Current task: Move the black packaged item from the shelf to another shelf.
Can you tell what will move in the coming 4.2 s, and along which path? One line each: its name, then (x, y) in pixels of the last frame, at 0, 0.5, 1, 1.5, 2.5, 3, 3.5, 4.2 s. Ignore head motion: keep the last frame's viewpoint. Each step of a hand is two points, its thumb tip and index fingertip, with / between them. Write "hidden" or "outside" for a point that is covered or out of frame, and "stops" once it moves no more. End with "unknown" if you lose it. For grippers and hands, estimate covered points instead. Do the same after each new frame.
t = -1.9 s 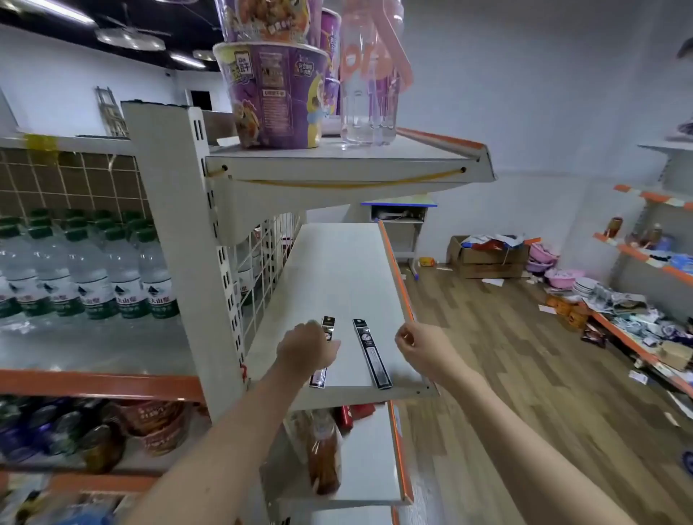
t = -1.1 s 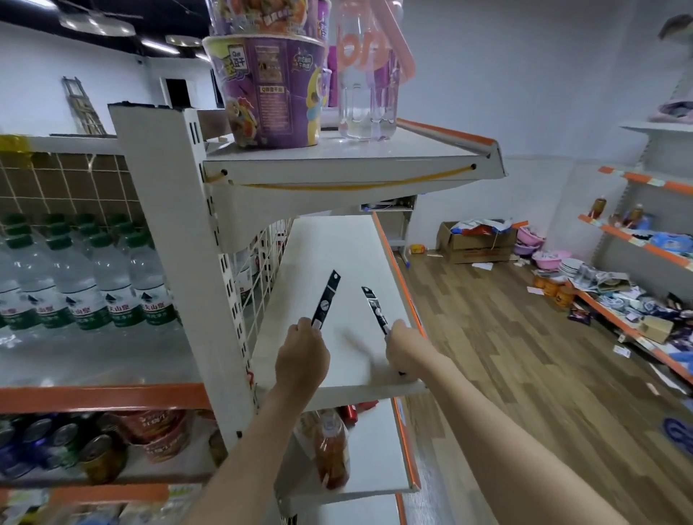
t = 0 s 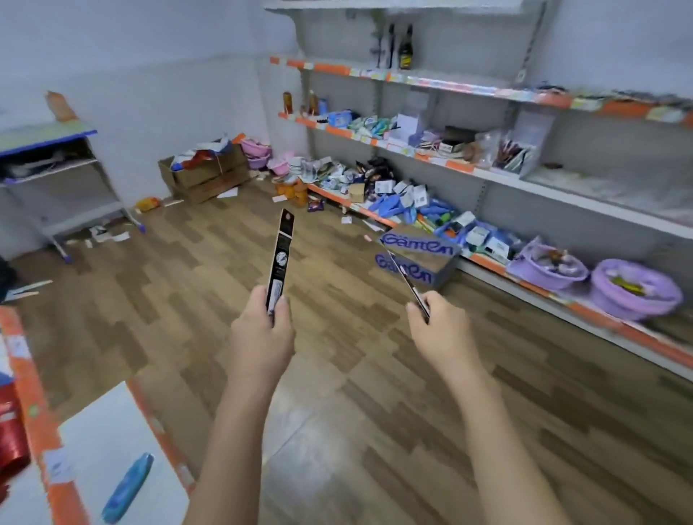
black pen refill packet: (279, 271) (399, 187) (521, 146) (543, 120) (651, 78) (674, 74) outside outside
black pen refill packet: (407, 281) (503, 216) (597, 188) (665, 136) outside outside outside outside
left hand: (280, 295)/(282, 309) (391, 202)/(384, 217) (512, 160)/(508, 170) (540, 128)/(533, 136) (643, 90)/(644, 93) (667, 83)/(661, 92) outside outside
right hand: (411, 300)/(414, 312) (507, 229)/(506, 239) (594, 200)/(590, 209) (666, 149)/(663, 157) outside outside outside outside

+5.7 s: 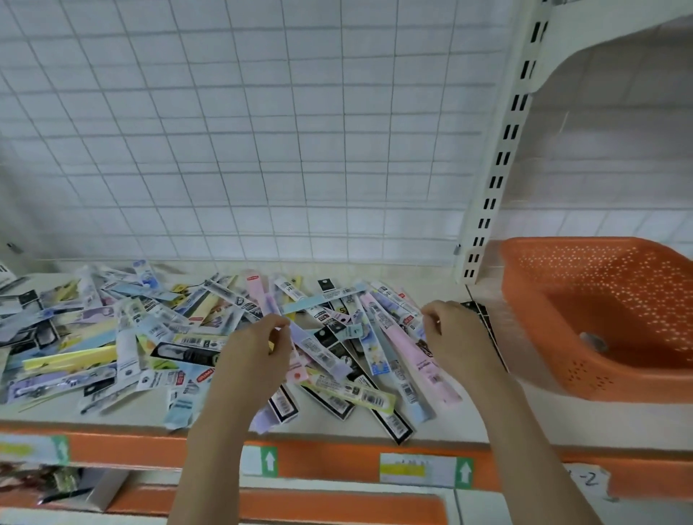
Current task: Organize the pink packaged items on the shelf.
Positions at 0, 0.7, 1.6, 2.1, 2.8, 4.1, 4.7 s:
bunch of pink, blue and black refill packets: hidden hidden hidden hidden hidden (282, 311) (328, 275)
bunch of purple and pink refill packets: hidden hidden (406, 271) (431, 290) (403, 282) (424, 281) (432, 282)
left hand: (283, 324)/(291, 318) (256, 317)/(269, 321) (278, 325)/(287, 322) (291, 337)/(296, 336) (272, 325)/(279, 324) (268, 284)/(259, 303) (328, 290)/(318, 293)
right hand: (430, 313)/(423, 311) (403, 309)/(411, 312) (423, 271)/(409, 271) (413, 273)/(418, 288) (419, 299)/(421, 303) (424, 290)/(421, 302) (422, 300)/(440, 308)

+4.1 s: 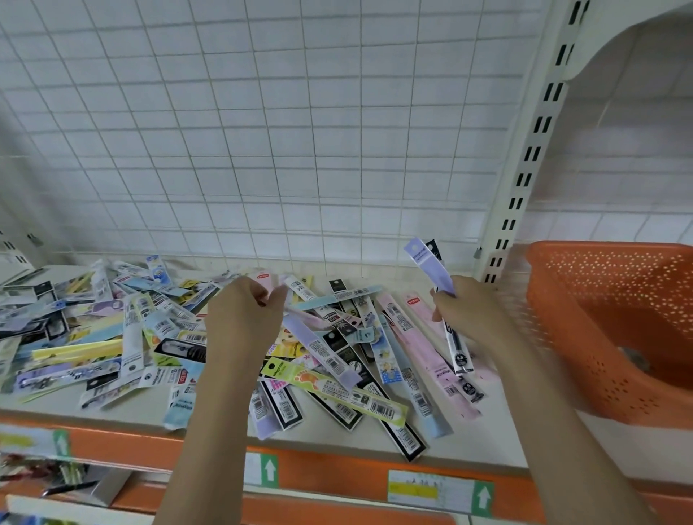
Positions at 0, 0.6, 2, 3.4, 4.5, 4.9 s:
bunch of pink, blue and black refill packets: (290, 311) (340, 275) (305, 300) (308, 305) (296, 301) (293, 301)
bunch of purple and pink refill packets: (442, 284) (451, 286) (451, 293) (482, 309) (437, 333) (452, 312)
left hand: (277, 282)/(267, 301) (340, 291)/(328, 293) (320, 307)/(318, 330) (320, 313)/(300, 345) (309, 313)/(296, 340) (305, 314)/(288, 343)
right hand: (442, 294)/(438, 307) (440, 305)/(459, 313) (441, 305)/(440, 312) (463, 307)/(467, 321) (427, 352)/(439, 341) (447, 320)/(459, 326)

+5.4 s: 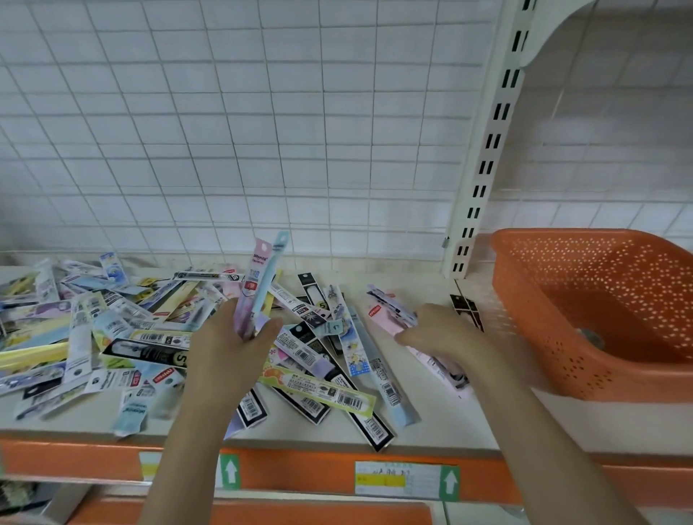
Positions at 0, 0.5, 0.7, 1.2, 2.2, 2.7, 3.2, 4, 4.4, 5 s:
bunch of pink, blue and black refill packets: (254, 292) (326, 276) (344, 285) (321, 255) (218, 293) (143, 276) (91, 278) (119, 296) (110, 314) (156, 302)
bunch of purple and pink refill packets: (405, 319) (429, 295) (436, 300) (434, 310) (393, 305) (333, 279) (257, 310) (265, 349) (275, 299) (305, 283)
left hand: (276, 314)/(254, 335) (323, 281)/(309, 303) (359, 298)/(328, 307) (321, 270)/(322, 284) (235, 309)/(220, 340) (144, 297)/(157, 307) (105, 289)/(78, 319) (135, 301)/(104, 334) (129, 331)/(124, 336) (143, 309)/(124, 327)
right hand: (400, 337)/(412, 340) (416, 304)/(430, 317) (406, 323)/(436, 333) (420, 328)/(436, 341) (389, 320)/(390, 325) (323, 296)/(330, 318) (256, 330)/(272, 332) (254, 382)/(293, 364) (267, 314)/(295, 328) (293, 297)/(319, 307)

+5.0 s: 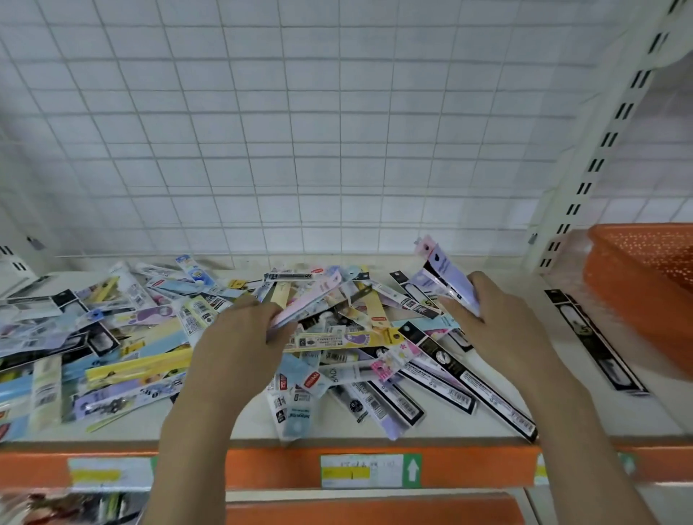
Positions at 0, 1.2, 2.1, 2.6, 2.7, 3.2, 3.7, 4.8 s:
bunch of pink, blue and black refill packets: (303, 304) (300, 282) (283, 280) (283, 295) (293, 295) (276, 291) (270, 304) (309, 244)
bunch of purple and pink refill packets: (452, 281) (455, 330) (428, 301) (434, 296) (448, 284) (447, 280) (411, 280) (404, 292)
left hand: (291, 312)/(276, 331) (296, 288)/(270, 322) (296, 292)/(267, 323) (285, 313)/(260, 333) (292, 311)/(271, 332) (272, 309)/(256, 328) (268, 320)/(244, 341) (332, 276)/(337, 280)
right hand: (440, 296)/(469, 305) (436, 371)/(485, 361) (428, 334)/(442, 331) (422, 316)/(458, 326) (429, 299)/(476, 316) (435, 293)/(460, 318) (394, 298)/(426, 312) (394, 313)/(429, 322)

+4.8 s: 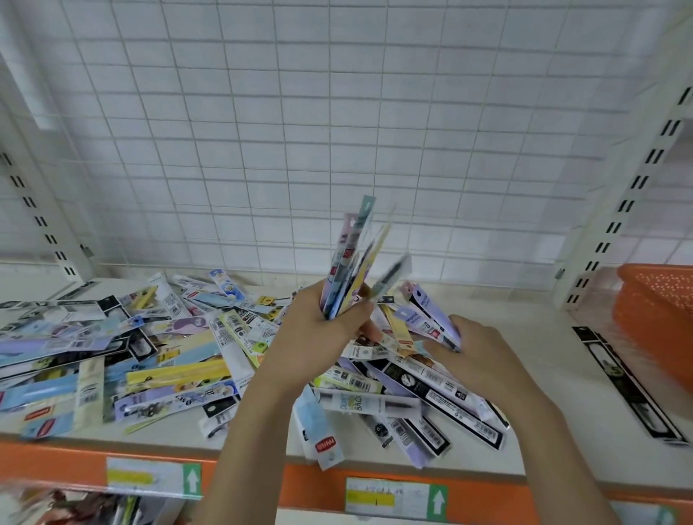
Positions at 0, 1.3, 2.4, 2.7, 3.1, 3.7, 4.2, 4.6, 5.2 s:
bunch of pink, blue and black refill packets: (349, 268) (323, 350) (276, 291) (221, 290) (216, 280) (223, 282) (219, 286) (248, 275) (374, 269)
bunch of purple and pink refill packets: (432, 319) (443, 329) (413, 329) (324, 357) (343, 333) (341, 314) (327, 323) (407, 295) (480, 281)
left hand: (368, 299)/(374, 304) (301, 382)/(292, 383) (256, 318)/(245, 323) (216, 320)/(208, 324) (235, 302)/(232, 310) (233, 310)/(244, 320) (228, 308)/(213, 339) (254, 298)/(243, 324) (347, 294)/(348, 286)
right hand: (421, 339)/(456, 351) (438, 347)/(453, 351) (408, 348)/(439, 355) (332, 379)/(351, 367) (349, 348)/(373, 353) (354, 325)/(374, 333) (343, 340)/(359, 344) (402, 320)/(425, 332) (475, 310)/(485, 279)

